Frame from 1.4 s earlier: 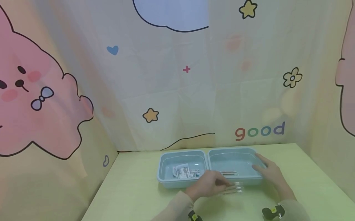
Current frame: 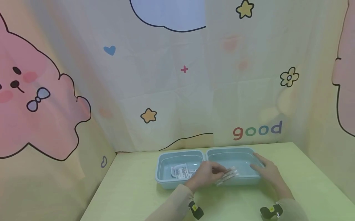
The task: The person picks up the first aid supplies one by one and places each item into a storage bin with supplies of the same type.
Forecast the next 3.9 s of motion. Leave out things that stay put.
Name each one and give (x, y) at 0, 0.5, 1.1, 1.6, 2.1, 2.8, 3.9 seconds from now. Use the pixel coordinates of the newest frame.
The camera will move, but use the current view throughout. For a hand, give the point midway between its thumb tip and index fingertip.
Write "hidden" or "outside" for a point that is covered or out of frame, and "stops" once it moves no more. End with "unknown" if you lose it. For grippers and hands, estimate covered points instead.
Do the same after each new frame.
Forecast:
clear packet of cotton swabs: (227, 176) (225, 173) (225, 172) (225, 170) (224, 169) (223, 167) (225, 172)
left hand: (225, 169) (223, 166) (222, 166) (222, 165) (221, 163) (220, 161) unknown

